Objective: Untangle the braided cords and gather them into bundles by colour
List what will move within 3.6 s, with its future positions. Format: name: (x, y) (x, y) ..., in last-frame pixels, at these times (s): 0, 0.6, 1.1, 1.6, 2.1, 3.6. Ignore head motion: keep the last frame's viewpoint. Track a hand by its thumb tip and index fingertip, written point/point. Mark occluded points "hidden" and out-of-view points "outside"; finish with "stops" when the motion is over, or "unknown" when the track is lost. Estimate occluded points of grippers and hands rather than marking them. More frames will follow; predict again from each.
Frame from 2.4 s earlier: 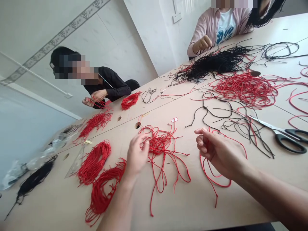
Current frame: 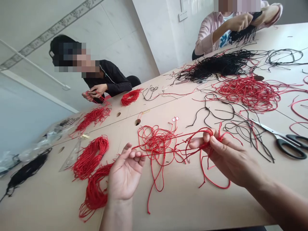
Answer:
gathered bundle of red cords: (207, 140) (227, 161) (229, 142) (219, 148) (217, 149) (226, 140)
small tangle of red cords: (156, 142) (156, 142) (156, 141) (137, 146) (137, 157) (137, 157)
left hand: (132, 149)/(130, 145) (202, 187)/(209, 192) (157, 154)/(160, 153) (19, 99)/(33, 98) (110, 103)/(115, 103) (83, 120)/(84, 123)
right hand: (210, 135)/(204, 142) (247, 161)/(247, 176) (230, 133)/(224, 134) (210, 133)/(207, 137) (210, 144)/(201, 150) (226, 115)/(229, 118)

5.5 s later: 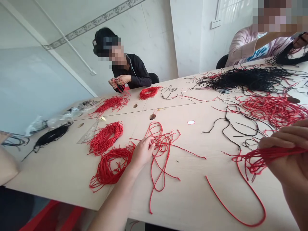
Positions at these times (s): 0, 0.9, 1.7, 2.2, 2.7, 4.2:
gathered bundle of red cords: (269, 155) (221, 155) (217, 158) (230, 156) (217, 160) (230, 155)
left hand: (157, 143)/(155, 140) (201, 157)/(201, 160) (207, 171)/(210, 174) (159, 150)/(164, 151) (190, 150)/(188, 137) (153, 144)/(152, 142)
right hand: outside/(288, 134) (207, 161)/(205, 164) (205, 160)/(208, 169) (225, 143)/(222, 148) (206, 161)/(206, 166) (225, 143)/(219, 147)

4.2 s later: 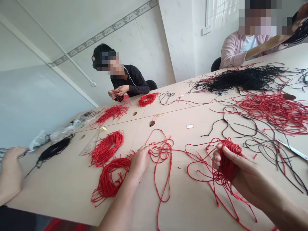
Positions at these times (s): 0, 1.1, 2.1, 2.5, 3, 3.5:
gathered bundle of red cords: (228, 159) (222, 162) (223, 164) (237, 157) (222, 162) (205, 165)
left hand: (154, 152)/(153, 149) (195, 165)/(195, 167) (188, 150)/(189, 144) (187, 165)/(188, 165) (186, 160)/(185, 163) (220, 182)/(219, 165)
right hand: (222, 148)/(217, 151) (216, 156)/(214, 163) (212, 162)/(210, 165) (234, 139)/(234, 144) (207, 155)/(205, 159) (195, 163)/(196, 169)

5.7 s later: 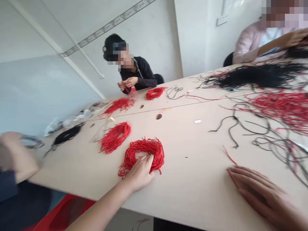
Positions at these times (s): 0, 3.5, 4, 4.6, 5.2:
coiled bundle of red cords: (141, 157) (148, 125) (148, 125) (144, 131) (141, 134)
tangled clump of red cords: hidden outside outside (223, 97) (194, 158)
right hand: (240, 190)/(228, 175) outside outside (246, 46)/(230, 45) (227, 174)/(217, 161)

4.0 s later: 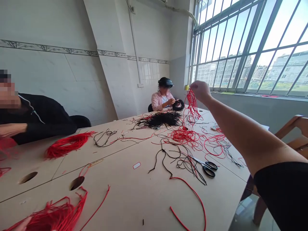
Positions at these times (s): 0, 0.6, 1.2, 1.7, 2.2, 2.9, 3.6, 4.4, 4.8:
coiled bundle of red cords: (51, 217) outside outside stops
tangled clump of red cords: (192, 106) (148, 149) (142, 227) (148, 222) (149, 222) (144, 216) (148, 196) (151, 201) (151, 207)
single red braided cord: hidden hidden hidden hidden hidden (126, 181) (129, 159) (137, 175) (135, 190)
right hand: (187, 86)/(188, 86) (150, 119)/(143, 117) (176, 217)/(165, 208) (150, 195)/(140, 197) (149, 188)/(142, 189) (138, 185)/(136, 188) (149, 149)/(152, 151) (145, 172)/(139, 160) (140, 186)/(132, 174)

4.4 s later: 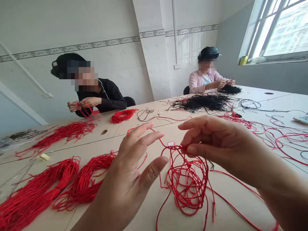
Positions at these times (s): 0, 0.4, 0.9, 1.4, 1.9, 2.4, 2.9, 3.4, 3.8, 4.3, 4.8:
tangled clump of red cords: (188, 183) (187, 189) (187, 189) (185, 193) (187, 184) (187, 184) (187, 184) (187, 184) (187, 184) (198, 184) (186, 197)
single red braided cord: (176, 148) (174, 165) (173, 169) (170, 167) (179, 140) (233, 99) (184, 149) (74, 133) hidden hidden hidden
left hand: (163, 156)/(164, 136) (165, 162)/(172, 168) (179, 171)/(179, 169) (180, 170)/(176, 176) (168, 151)/(166, 153) (172, 156)/(171, 145) (182, 165)/(188, 157) (79, 128)/(80, 136) (143, 177)/(142, 166) (186, 148)/(188, 164) (170, 150)/(174, 148)
right hand: (186, 148)/(179, 130) (182, 164)/(171, 145) (183, 168)/(176, 162) (186, 163)/(194, 164) (193, 137)/(197, 151) (273, 69)/(278, 78) (193, 151)/(196, 167) (199, 165)/(183, 146) (214, 150)/(196, 136) (202, 145)/(188, 144) (188, 159)/(188, 162)

